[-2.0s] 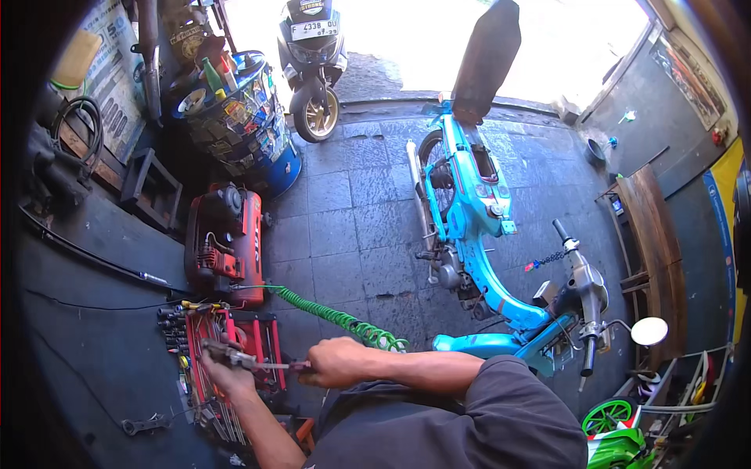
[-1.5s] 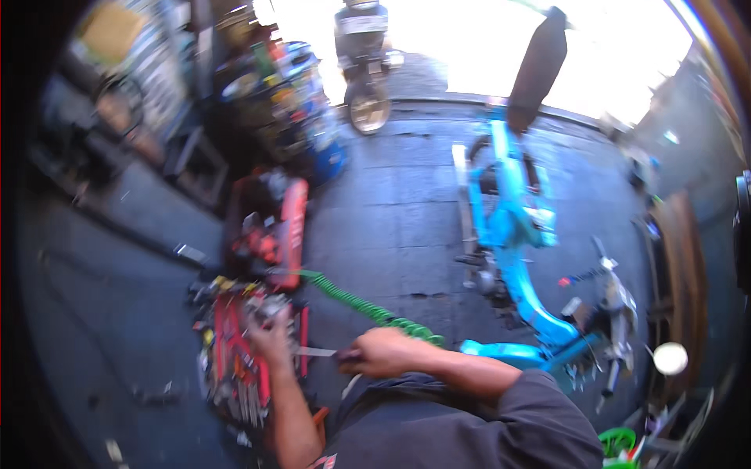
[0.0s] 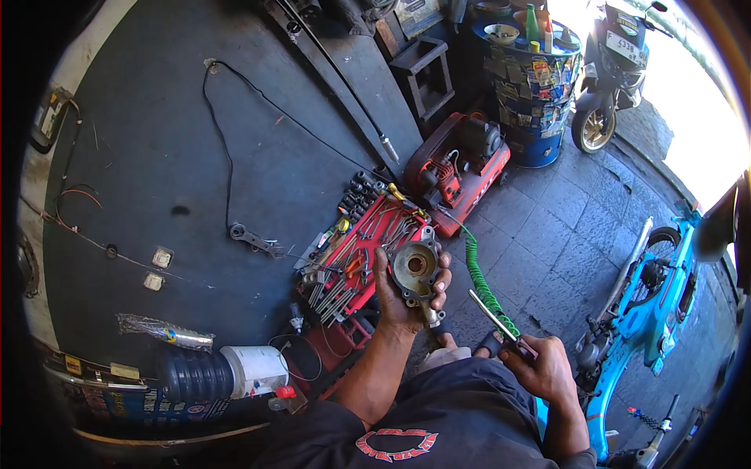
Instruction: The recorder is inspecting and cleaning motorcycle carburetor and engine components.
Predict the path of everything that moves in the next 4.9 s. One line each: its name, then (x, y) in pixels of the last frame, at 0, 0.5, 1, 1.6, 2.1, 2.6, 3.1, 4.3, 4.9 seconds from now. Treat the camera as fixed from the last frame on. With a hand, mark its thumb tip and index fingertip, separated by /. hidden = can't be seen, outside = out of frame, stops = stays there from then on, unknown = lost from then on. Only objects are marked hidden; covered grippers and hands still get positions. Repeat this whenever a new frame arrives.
round metal engine housing: (417, 270) (413, 284) (422, 281) (454, 277) (441, 272) (432, 278) (444, 280) (469, 276) (468, 277)
red air blow gun: (521, 346) (513, 369) (510, 371) (507, 327) (507, 351) (504, 359) (539, 349) (527, 388) (544, 362)
green coiled air hose: (481, 284) (505, 290) (501, 292) (515, 274) (499, 289) (511, 289) (496, 279) (527, 264) (534, 271)
left hand: (371, 248)/(438, 244) (361, 256)/(442, 256) (370, 249)/(454, 257) (437, 254)/(459, 256) (423, 269)/(443, 248) (396, 285)/(436, 252) (401, 277)/(449, 249) (439, 250)/(497, 245) (442, 251)/(499, 254)
right hand: (502, 358)/(513, 357) (494, 379)/(507, 375) (492, 380)/(504, 375) (494, 332)/(506, 339) (494, 361)/(506, 364) (492, 373)/(506, 372) (517, 357)/(524, 350) (508, 388)/(508, 363) (521, 369)/(535, 344)

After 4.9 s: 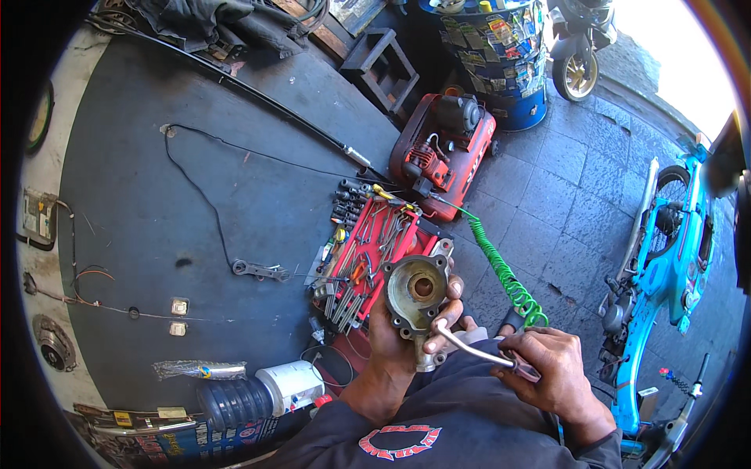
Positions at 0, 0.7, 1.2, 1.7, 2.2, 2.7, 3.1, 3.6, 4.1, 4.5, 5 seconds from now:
round metal engine housing: (420, 293) (423, 295) (418, 299) (417, 302) (416, 303) (413, 299) (413, 298) (410, 303) (392, 307) (386, 317) (364, 288)
red air blow gun: (521, 368) (501, 360) (494, 355) (492, 353) (489, 358) (488, 351) (490, 353) (502, 345) (502, 368) (492, 369) (493, 369)
green coiled air hose: (501, 270) (521, 270) (508, 279) (523, 269) (516, 277) (525, 273) (514, 277) (518, 274) (505, 288) (506, 287) (484, 293)
left hand: (389, 271)/(451, 263) (380, 277)/(445, 277) (378, 279)/(436, 276) (369, 282)/(437, 280) (375, 282)/(436, 277) (380, 283)/(425, 262) (375, 290)/(425, 268) (371, 298)/(417, 270) (343, 299)/(394, 270) (338, 319)/(391, 285) (318, 286)/(358, 267)
right hand: (497, 377)/(509, 350) (495, 366)/(516, 360) (482, 364)/(508, 361) (485, 363)/(506, 360) (484, 365)/(505, 361) (480, 361)/(504, 357) (481, 360)/(503, 359) (491, 357)/(508, 355) (491, 387)/(501, 375) (483, 381)/(500, 374) (484, 381)/(501, 375)

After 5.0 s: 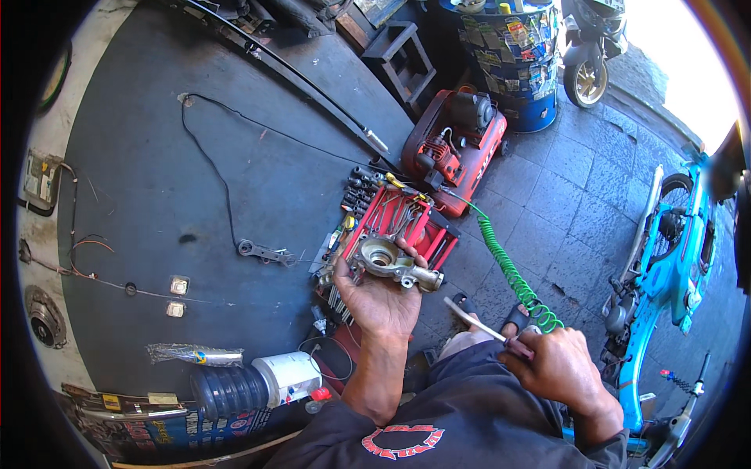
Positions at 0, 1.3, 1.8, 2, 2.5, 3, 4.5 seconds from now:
round metal engine housing: (388, 260) (407, 252) (406, 251) (418, 253) (433, 245) (416, 300) outside
red air blow gun: (518, 348) (501, 329) (512, 339) (518, 326) (528, 305) (553, 296) (426, 372)
green coiled air hose: (509, 270) (512, 260) (506, 265) (501, 261) (505, 249) (518, 275) (492, 264)
left hand: (340, 257)/(384, 238) (421, 249)/(400, 237) (439, 251)/(398, 241) (451, 256)/(409, 249) (456, 253)/(418, 229) (410, 285)/(410, 288) outside
right hand: (509, 360)/(525, 355) (493, 332)/(514, 341) (501, 353)/(515, 347) (504, 341)/(521, 338) (513, 320)/(530, 320) (536, 306)/(543, 307) (422, 375)/(428, 370)

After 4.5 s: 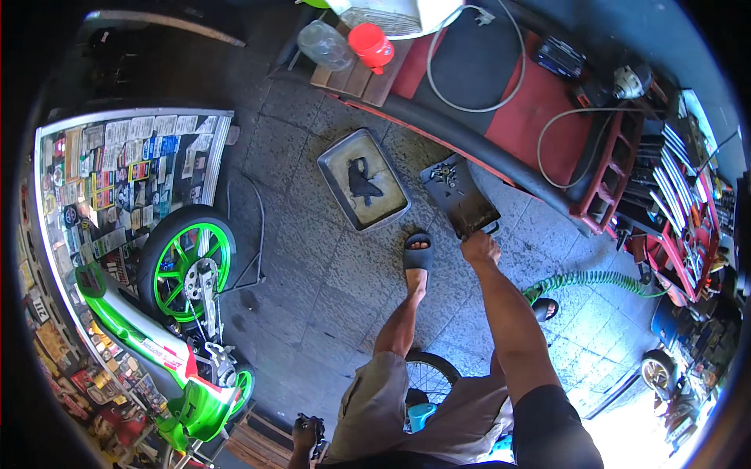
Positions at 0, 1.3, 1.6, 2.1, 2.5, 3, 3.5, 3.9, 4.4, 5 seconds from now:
round metal engine housing: (311, 431) hidden (553, 319) (552, 365) (549, 393) (544, 421) (546, 425) (547, 428) (549, 434) (419, 358)
red air blow gun: (472, 238) (578, 354) (647, 387) hidden hidden hidden hidden hidden hidden hidden
green coiled air hose: (583, 279) (600, 330) (604, 327) (683, 328) (709, 309) (698, 286) stops
left hand: (313, 419)/(312, 421) (346, 341)/(349, 355) (575, 307)/(552, 297) (609, 267)/(589, 271) (649, 295)/(631, 301) (556, 407)/(546, 411) (542, 397)/(538, 408) (545, 384)/(541, 396) (558, 407)/(557, 419) (425, 339)/(422, 342)
right hand: (468, 239)/(475, 241) (577, 356)/(578, 358) (651, 385)/(648, 383) unknown

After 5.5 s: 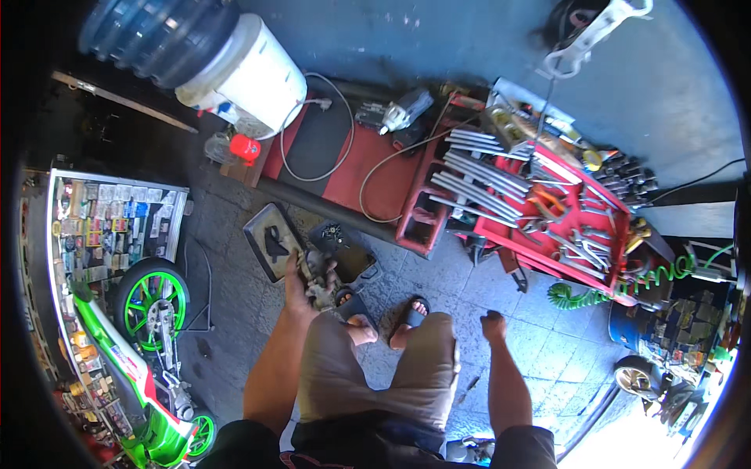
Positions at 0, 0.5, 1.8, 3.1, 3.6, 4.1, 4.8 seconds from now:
round metal engine housing: (318, 279) (333, 215) (375, 240) (419, 253) (403, 250) (386, 260) (373, 269)
left hand: (292, 250)/(324, 255) (310, 199)/(347, 195) (366, 224)/(391, 219) (407, 254)/(432, 231) (382, 264)/(411, 223) (357, 279)/(397, 227) (328, 245)/(396, 238)
right hand: (481, 317)/(488, 313) (486, 254)/(505, 257) (447, 291)/(451, 288) (496, 273)/(474, 279) (379, 316)/(391, 313) (390, 307)/(399, 306) (378, 323)/(388, 318)

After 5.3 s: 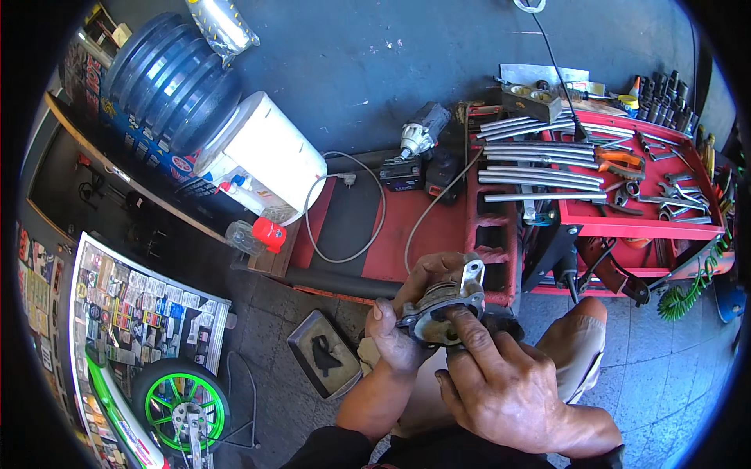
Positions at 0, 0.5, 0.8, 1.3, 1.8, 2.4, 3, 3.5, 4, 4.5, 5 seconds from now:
round metal engine housing: (444, 313) (447, 301) (442, 292) (444, 297) (434, 297) (429, 296) (385, 289) (393, 250) (387, 249) (381, 241) (381, 251)
left hand: (359, 302)/(453, 258) (376, 292)/(452, 252) (373, 270)/(446, 250) (375, 272)/(445, 253) (366, 264)/(455, 257) (355, 262)/(458, 250) (339, 275)/(389, 265) (379, 226)/(383, 240) (379, 231)/(361, 231) (388, 234)/(380, 233) (364, 239)/(364, 243)
right hand: (446, 383)/(466, 369) (451, 410)/(441, 382) (468, 393)/(463, 375) (457, 369)/(456, 350) (475, 358)/(476, 348) (490, 352)/(493, 346) (503, 322)/(504, 318) (503, 282)/(498, 279) (494, 274)/(492, 269) (524, 237)/(521, 237) (583, 126)/(582, 121)

